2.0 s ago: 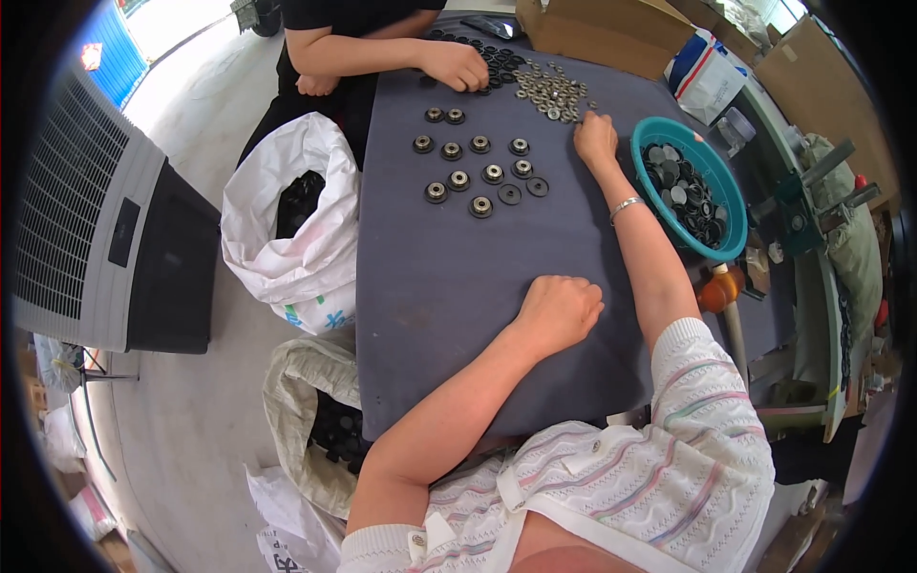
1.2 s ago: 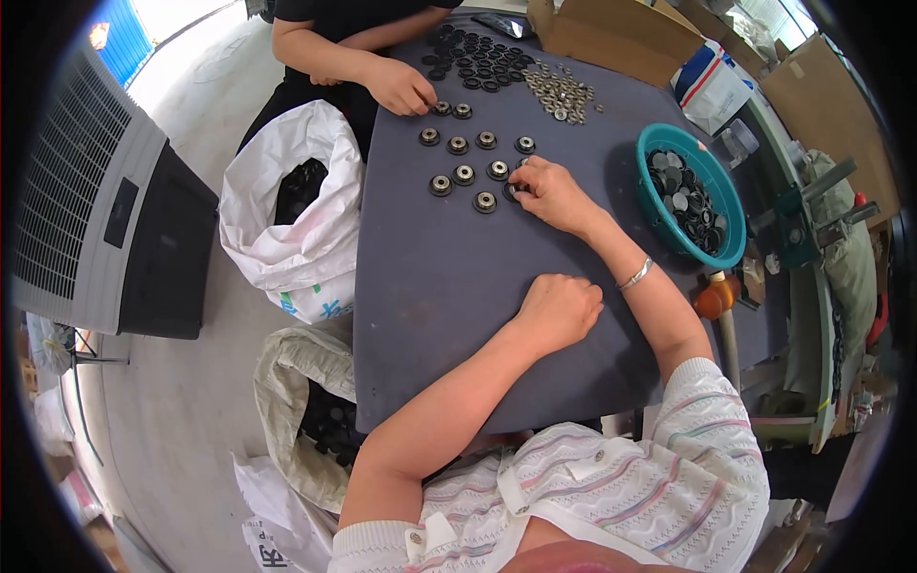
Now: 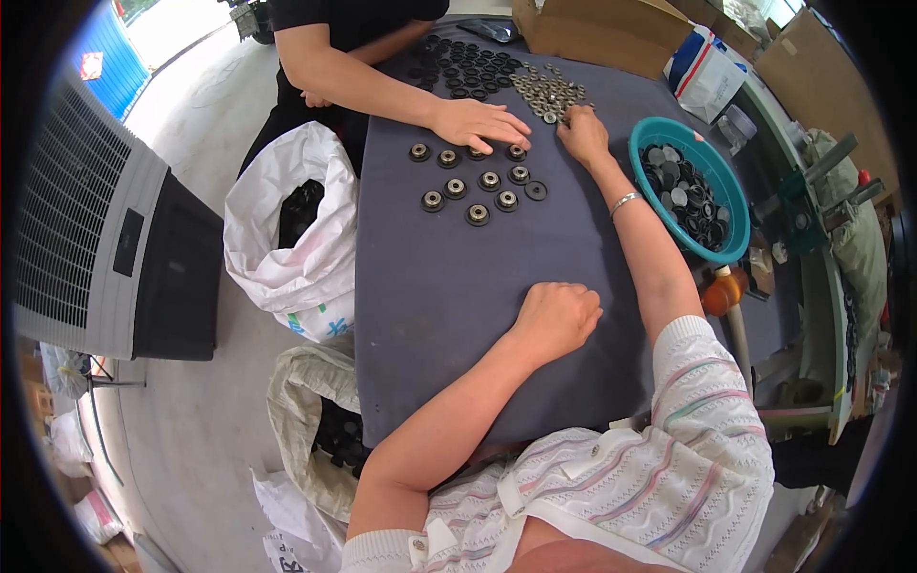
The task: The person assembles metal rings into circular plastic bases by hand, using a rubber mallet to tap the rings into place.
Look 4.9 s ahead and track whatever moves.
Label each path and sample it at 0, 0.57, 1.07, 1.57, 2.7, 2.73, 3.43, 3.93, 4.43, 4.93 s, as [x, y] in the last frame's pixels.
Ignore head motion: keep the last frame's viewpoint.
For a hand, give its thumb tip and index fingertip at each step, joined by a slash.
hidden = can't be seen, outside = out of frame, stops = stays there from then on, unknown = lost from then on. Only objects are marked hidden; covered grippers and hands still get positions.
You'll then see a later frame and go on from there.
small metal ring: [563, 119] [554, 176] [540, 182] [533, 185] [553, 212] stops
round black plastic base: [536, 189] [536, 189] [536, 189] [534, 188] [552, 215] stops
right hand: [561, 125]/[567, 118] [554, 189]/[554, 178] [544, 188]/[541, 178] [535, 193]/[532, 182] [629, 280]/[631, 268] [638, 293]/[642, 283] [641, 341]/[648, 340] [639, 341]/[643, 349] stops

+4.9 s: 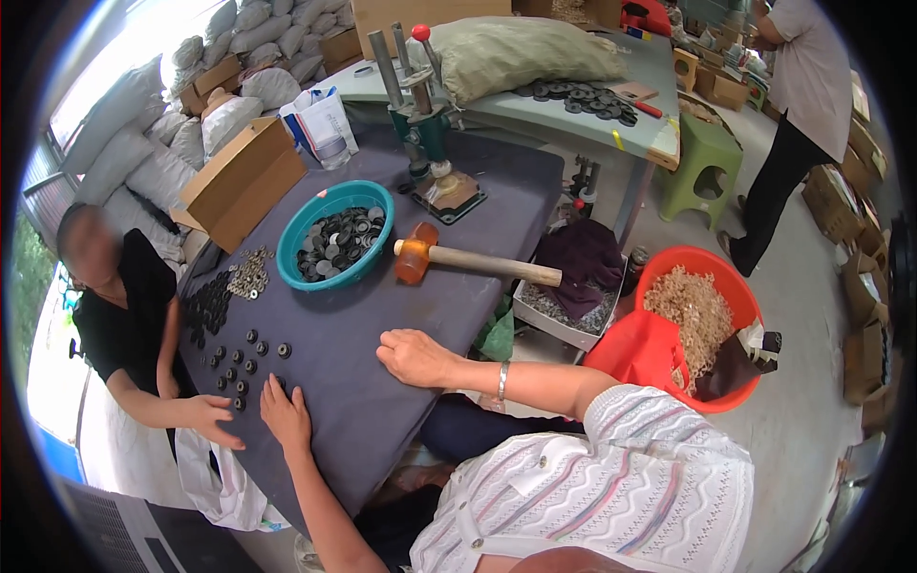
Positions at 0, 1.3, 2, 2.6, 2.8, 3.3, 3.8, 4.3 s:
left hand: [296, 391]/[270, 374] [292, 393]/[272, 382] [293, 390]/[272, 379] [294, 390]/[273, 379] [292, 399]/[271, 389] [282, 386]/[266, 380] [320, 358]/[293, 334] [393, 376]/[378, 364]
right hand: [386, 359]/[395, 358] [617, 104]/[613, 97] [639, 87]/[635, 82] [407, 335]/[405, 331] [399, 339]/[401, 335] [403, 334]/[408, 331] stops

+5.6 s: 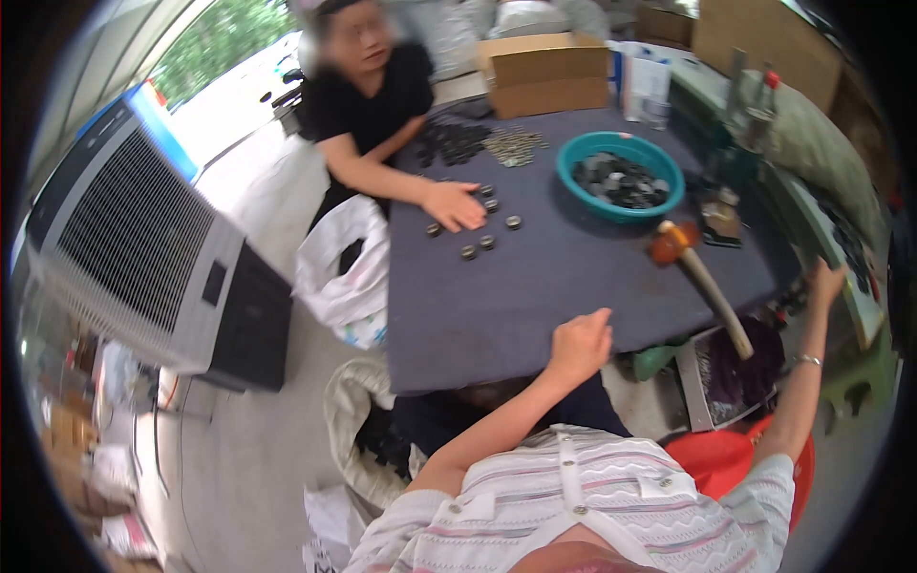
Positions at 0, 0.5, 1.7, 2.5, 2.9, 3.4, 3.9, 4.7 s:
orange rubber mallet with wooden handle: [695, 268] [695, 268] [695, 268] [675, 271] [656, 278] [535, 227] [531, 227] [489, 228]
left hand: [607, 327]/[607, 312] [600, 325]/[598, 310] [599, 325]/[598, 309] [498, 279]/[495, 273] [425, 252]/[424, 252] [416, 253]/[414, 253] stops
right hand: [819, 252]/[828, 253] [817, 243]/[828, 251] [752, 246]/[753, 229] [673, 288]/[675, 278] [658, 298]/[663, 259] [550, 248]/[532, 206] [546, 243]/[525, 206] [514, 254]/[490, 206]

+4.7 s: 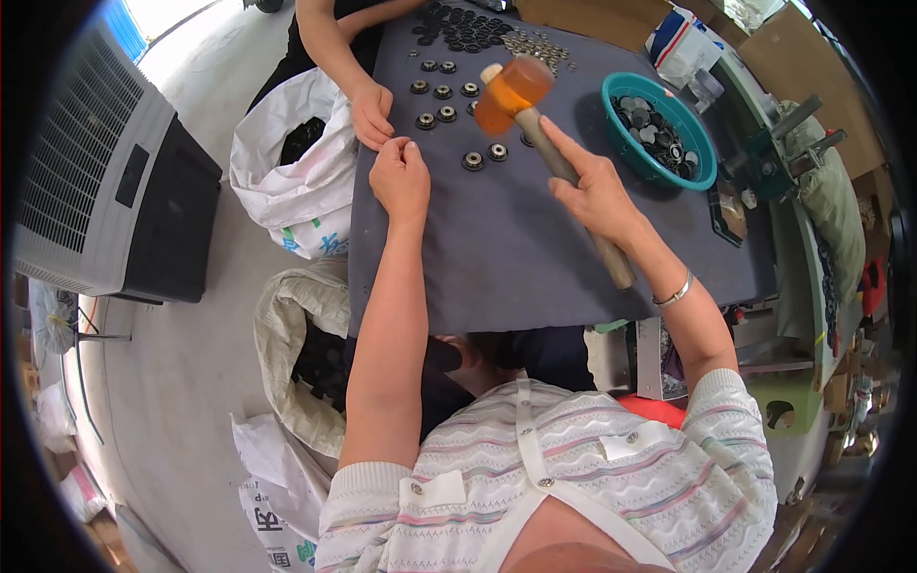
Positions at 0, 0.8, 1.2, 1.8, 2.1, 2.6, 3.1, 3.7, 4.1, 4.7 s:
orange rubber mallet with wooden handle: [545, 146] [495, 124] [490, 122] [475, 107] [522, 89] [525, 101] [544, 119] [543, 102] [506, 97] [472, 70]
right hand: [557, 184]/[546, 118] [504, 141]/[483, 95] [502, 139]/[479, 92] [490, 131]/[469, 80] [532, 116]/[516, 62] [528, 126]/[516, 72] [546, 138]/[529, 91] [542, 120]/[534, 79] [513, 115]/[497, 74] [477, 89]/[464, 46]

